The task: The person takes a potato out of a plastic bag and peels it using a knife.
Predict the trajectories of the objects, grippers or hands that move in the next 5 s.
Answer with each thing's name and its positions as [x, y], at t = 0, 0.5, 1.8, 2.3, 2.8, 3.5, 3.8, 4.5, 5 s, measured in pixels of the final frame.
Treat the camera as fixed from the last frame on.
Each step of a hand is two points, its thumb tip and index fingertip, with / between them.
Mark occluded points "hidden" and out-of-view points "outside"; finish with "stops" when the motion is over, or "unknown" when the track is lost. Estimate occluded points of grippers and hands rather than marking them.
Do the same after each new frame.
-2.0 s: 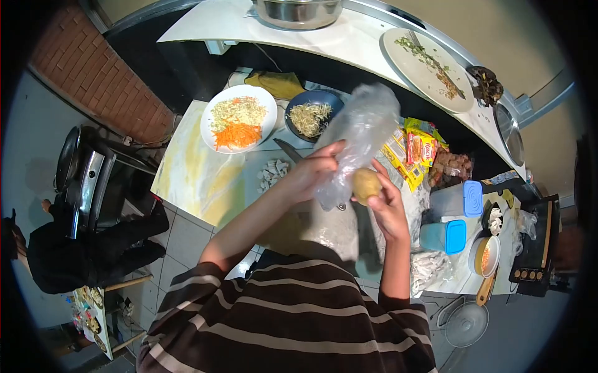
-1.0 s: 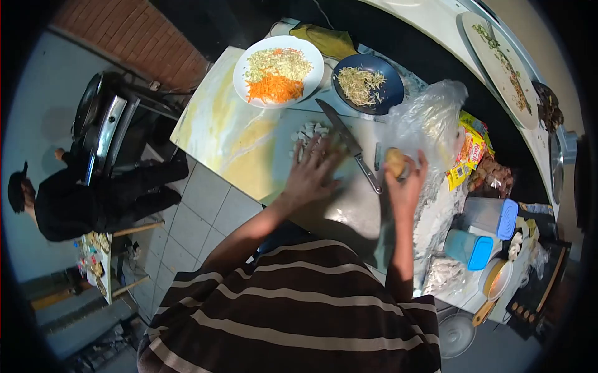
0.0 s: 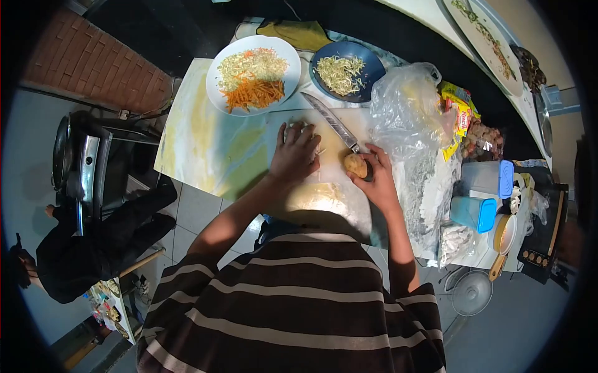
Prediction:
potato: [355, 165] [364, 177] [322, 130] [297, 129] [318, 143] [273, 142] [261, 151] [333, 161] [326, 162]
kitchen knife: [340, 130] [340, 130] [340, 130] [340, 130] [340, 130] [340, 129] [342, 133] [356, 167] [351, 172]
left hand: [315, 157]/[316, 136] [326, 178]/[333, 158] [263, 139]/[260, 120] [272, 139]/[267, 121] [312, 151]/[307, 134] [261, 152]/[262, 128] [247, 159]/[254, 138] [344, 168]/[330, 149] [334, 171]/[320, 151]
right hand: [351, 173]/[361, 155] [356, 186]/[368, 168] [317, 134]/[323, 120] [291, 131]/[298, 117] [314, 157]/[322, 128] [359, 163]/[364, 149] [364, 161]/[368, 152] [372, 195]/[367, 206] [365, 203]/[366, 205]

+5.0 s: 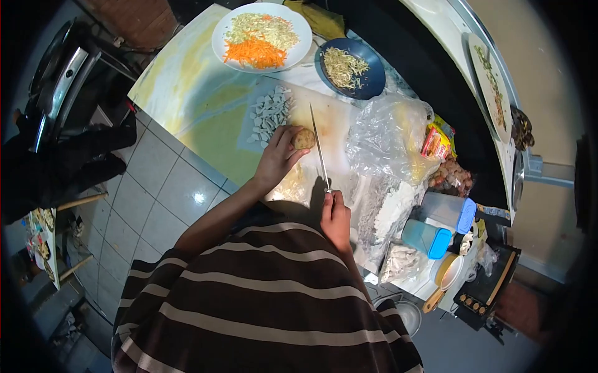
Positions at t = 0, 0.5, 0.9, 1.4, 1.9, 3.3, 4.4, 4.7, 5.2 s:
kitchen knife: [321, 159] [311, 161] [311, 163] [312, 163] [310, 156] [315, 151] [329, 142] [328, 147] [324, 126]
left hand: [307, 150]/[301, 126] [300, 154]/[293, 132] [301, 156]/[294, 133] [302, 158]/[299, 136] [302, 158]/[299, 135] [305, 156]/[295, 135] [323, 149]/[330, 135] [311, 145]/[321, 138] [238, 107]/[238, 103]
right hand: [328, 192]/[327, 195] [322, 198]/[326, 196] [321, 201]/[327, 198] [318, 201]/[328, 196] [316, 189]/[327, 183] [323, 183]/[327, 184] [340, 174]/[349, 175] [339, 176]/[348, 179] [335, 157]/[344, 153]

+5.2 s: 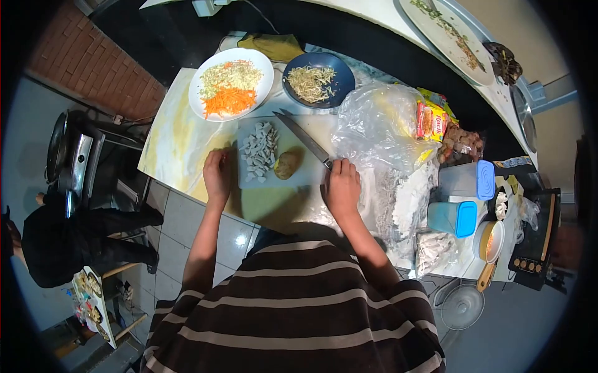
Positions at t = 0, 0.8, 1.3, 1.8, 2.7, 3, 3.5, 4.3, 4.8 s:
clear plastic bag: [385, 126] [380, 102] [222, 195] [235, 179] [270, 177] [287, 172] [298, 166] [302, 136] [303, 103]
kitchen knife: [310, 145] [320, 155] stops
dark blue plate of bean sprouts: [318, 79] [318, 79] [319, 80] [330, 78] [338, 72] stops
left hand: [228, 154]/[226, 151] [229, 123]/[216, 90] [182, 169]/[191, 166] [176, 174]/[186, 167] [270, 181]/[260, 150] [223, 151]/[240, 142] [271, 155]/[278, 151] [273, 129]/[268, 119] [275, 99]/[267, 95]
right hand: [328, 169]/[335, 163] [365, 187]/[349, 164] [349, 98]/[358, 98] [354, 86]/[352, 87] [284, 164]/[280, 148] [337, 138]/[321, 134] [322, 147]/[308, 143] [327, 142]/[332, 112] [296, 111]/[291, 106]

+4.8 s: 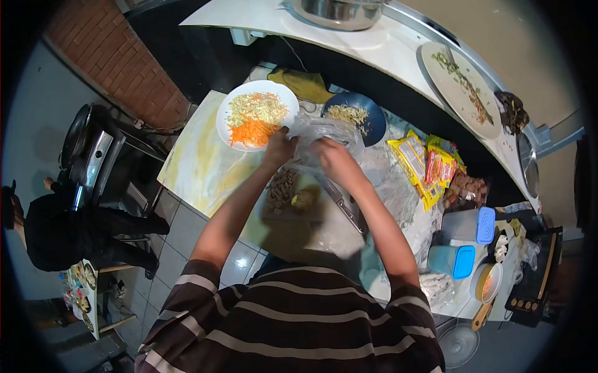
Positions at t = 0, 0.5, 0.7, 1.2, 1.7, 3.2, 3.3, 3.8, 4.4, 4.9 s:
clear plastic bag: [324, 145] [333, 138] [337, 135] [326, 132] [320, 136] stops
potato: [304, 199] [304, 199] [304, 199] [304, 199] [304, 199] [311, 205] [310, 204] [305, 200] [290, 202] [302, 203]
kitchen knife: [340, 200] [340, 200] [340, 200] [340, 200] [340, 200] [338, 215] [338, 221] [324, 234] [326, 210] [327, 199]
left hand: [298, 137]/[291, 132] [311, 131]/[297, 119] [316, 126]/[300, 106] [314, 144]/[318, 129] [228, 217]/[223, 210] [311, 216]/[316, 194] [312, 214]/[318, 194] [301, 210]/[311, 188] [292, 211]/[290, 188] [306, 216]/[298, 194]
right hand: [318, 153]/[313, 148] [320, 149]/[326, 130] [323, 147]/[324, 130] [326, 150]/[326, 137] [322, 208]/[317, 202] [350, 249]/[358, 242] [347, 258]/[353, 252] [332, 271]/[329, 266] [342, 234]/[336, 243] [340, 226]/[340, 235]

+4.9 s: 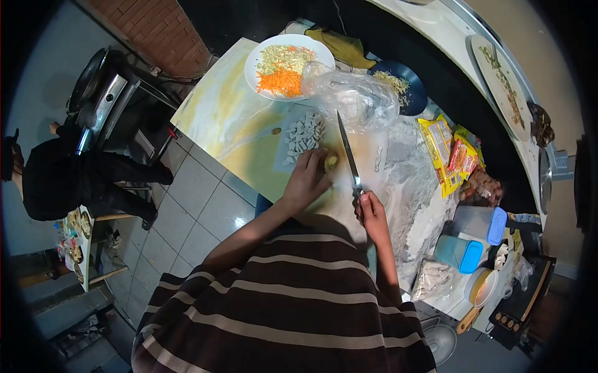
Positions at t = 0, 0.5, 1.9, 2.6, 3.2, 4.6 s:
kitchen knife: [352, 163] [350, 166] [341, 177] [344, 192] stops
left hand: [330, 176]/[325, 151] [297, 151]/[290, 134] [317, 173]/[313, 149] [326, 178]/[323, 160] [330, 181]/[318, 163] [326, 181]/[319, 164]
right hand: [362, 193]/[359, 202] [358, 197]/[354, 207] [349, 205]/[347, 212] [352, 221]/[355, 221] [350, 226]/[355, 224] [350, 227]/[355, 227]

